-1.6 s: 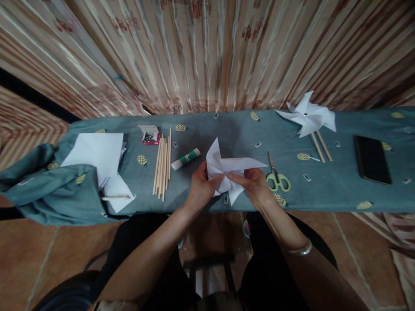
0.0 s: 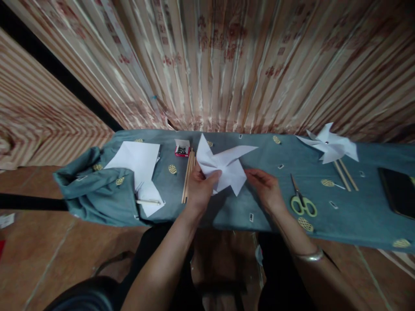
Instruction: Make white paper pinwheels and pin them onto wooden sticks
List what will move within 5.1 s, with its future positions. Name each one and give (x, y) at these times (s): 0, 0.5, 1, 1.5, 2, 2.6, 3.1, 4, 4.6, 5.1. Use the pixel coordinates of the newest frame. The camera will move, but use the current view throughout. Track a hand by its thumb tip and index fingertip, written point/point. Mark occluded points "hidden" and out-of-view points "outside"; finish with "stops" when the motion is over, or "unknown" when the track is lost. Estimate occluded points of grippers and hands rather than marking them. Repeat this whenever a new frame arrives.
white paper pinwheel: (220, 168) (146, 148) (148, 149) (149, 150) (151, 149) (217, 160) (244, 163) (251, 171) stops
small metal thumbtack: hidden hidden hidden hidden hidden hidden (272, 185) (256, 181) (257, 182) (257, 184)
left hand: (222, 171)/(214, 163) (158, 152)/(147, 153) (159, 153)/(149, 151) (160, 153)/(151, 151) (162, 153)/(152, 151) (222, 165)/(213, 157) (247, 169)/(239, 161) (259, 180)/(249, 172) (260, 181)/(250, 172) (261, 183)/(252, 175)
right hand: (244, 174)/(242, 174) (185, 151)/(183, 151) (172, 148)/(171, 140) unknown

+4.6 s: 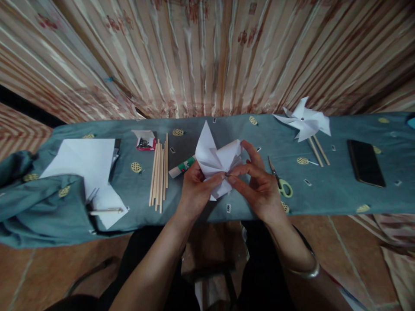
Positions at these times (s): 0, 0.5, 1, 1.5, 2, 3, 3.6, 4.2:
white paper pinwheel: (219, 162) (217, 163) (216, 165) (216, 169) (217, 168) (227, 176) stops
small metal thumbtack: (226, 175) (226, 177) (228, 179) stops
left hand: (228, 174)/(219, 164) (229, 176)/(221, 167) (231, 178)/(223, 168) (232, 180)/(224, 170) (231, 180)/(223, 169) (233, 183)/(225, 174) stops

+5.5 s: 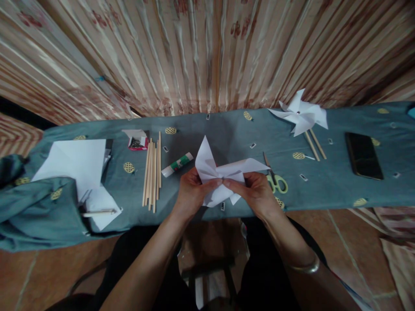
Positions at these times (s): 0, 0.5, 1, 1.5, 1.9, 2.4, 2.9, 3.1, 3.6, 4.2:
white paper pinwheel: (221, 176) (221, 176) (221, 176) (222, 177) (222, 180) (222, 184) (217, 186) (212, 187) (224, 178) (229, 182)
small metal thumbtack: (222, 180) (222, 179) (222, 179) (225, 179) (225, 182) (224, 186) (219, 189) (215, 190) hidden hidden
left hand: (226, 181)/(216, 171) (226, 182)/(215, 170) (225, 181)/(215, 169) (227, 182)/(218, 168) (229, 184)/(220, 170) (226, 187)/(221, 174) (223, 187)/(218, 177) (218, 189)/(215, 179) (165, 158)/(166, 154) (161, 160)/(163, 156)
right hand: (222, 182)/(223, 182) (222, 182)/(223, 182) (222, 183)/(223, 182) (226, 181)/(226, 178) (226, 183)/(225, 181) (223, 189)/(219, 182) (219, 191)/(215, 185) (214, 196)/(211, 188) (228, 181)/(227, 177) (233, 186)/(232, 186)

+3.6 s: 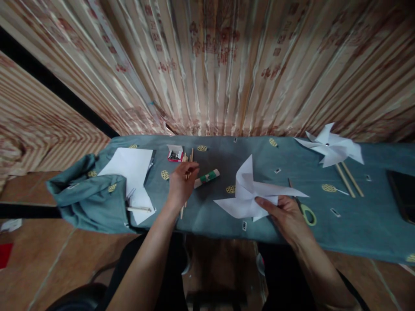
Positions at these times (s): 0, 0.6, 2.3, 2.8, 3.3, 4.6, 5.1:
white paper pinwheel: (252, 196) (257, 201) (290, 215) (301, 217) (300, 220) (290, 213) (287, 191)
left hand: (200, 170)/(201, 167) (192, 171)/(194, 168) (265, 221)/(259, 230) (264, 222)/(254, 225) unknown
right hand: (256, 199)/(254, 196) (262, 205)/(260, 206) (299, 217)/(300, 206) (317, 220)/(307, 204) (312, 220)/(303, 205) (304, 215)/(295, 207) (297, 194)/(292, 190)

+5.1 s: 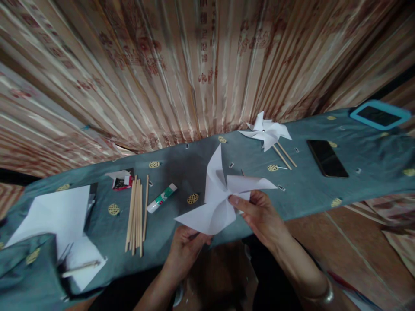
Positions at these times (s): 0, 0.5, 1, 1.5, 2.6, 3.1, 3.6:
white paper pinwheel: (224, 196) (232, 190) (236, 188) (241, 187) (232, 183) (228, 182) (201, 195)
wooden stick: (217, 216) (213, 218) (216, 213) (213, 216) (208, 213) (204, 216) (194, 226)
left hand: (211, 231)/(207, 246) (208, 232)/(216, 233) (206, 243)/(212, 225) (206, 245)/(212, 225) (199, 237)/(204, 225) (198, 236)/(203, 223) (193, 234)/(200, 235)

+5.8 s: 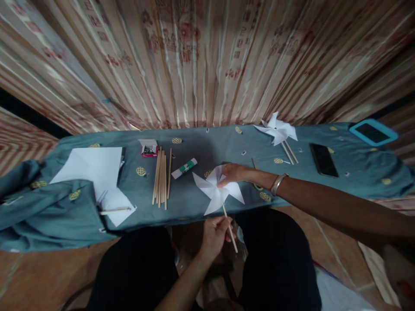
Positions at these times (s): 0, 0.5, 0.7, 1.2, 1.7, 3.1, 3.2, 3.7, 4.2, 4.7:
white paper pinwheel: (217, 187) (217, 187) (218, 187) (217, 185) (223, 150) (223, 127) (222, 128) (232, 135) (226, 134) (224, 133)
small metal thumbtack: hidden hidden hidden hidden (223, 150) (223, 127) (223, 128) (233, 135) (226, 134) (224, 133)
wooden stick: (228, 222) (224, 222) (220, 222) (221, 221) (225, 190) (222, 162) (221, 163) (226, 170) (222, 167) (221, 166)
left hand: (233, 216)/(233, 227) (230, 216)/(231, 225) (226, 217)/(227, 223) (227, 216)/(227, 222) (234, 185)/(229, 197) (225, 167)/(224, 163) (224, 167)/(223, 163) (231, 174)/(228, 171) (226, 173)/(224, 170) (225, 173)/(223, 169)
right hand: (218, 187)/(228, 181) (218, 189)/(224, 183) (219, 190)/(224, 182) (216, 187)/(225, 185) (249, 147)/(243, 150) (220, 174)/(217, 177) (227, 171)/(224, 175) (253, 140)/(250, 139) (245, 143)/(243, 153) (233, 150)/(232, 160)

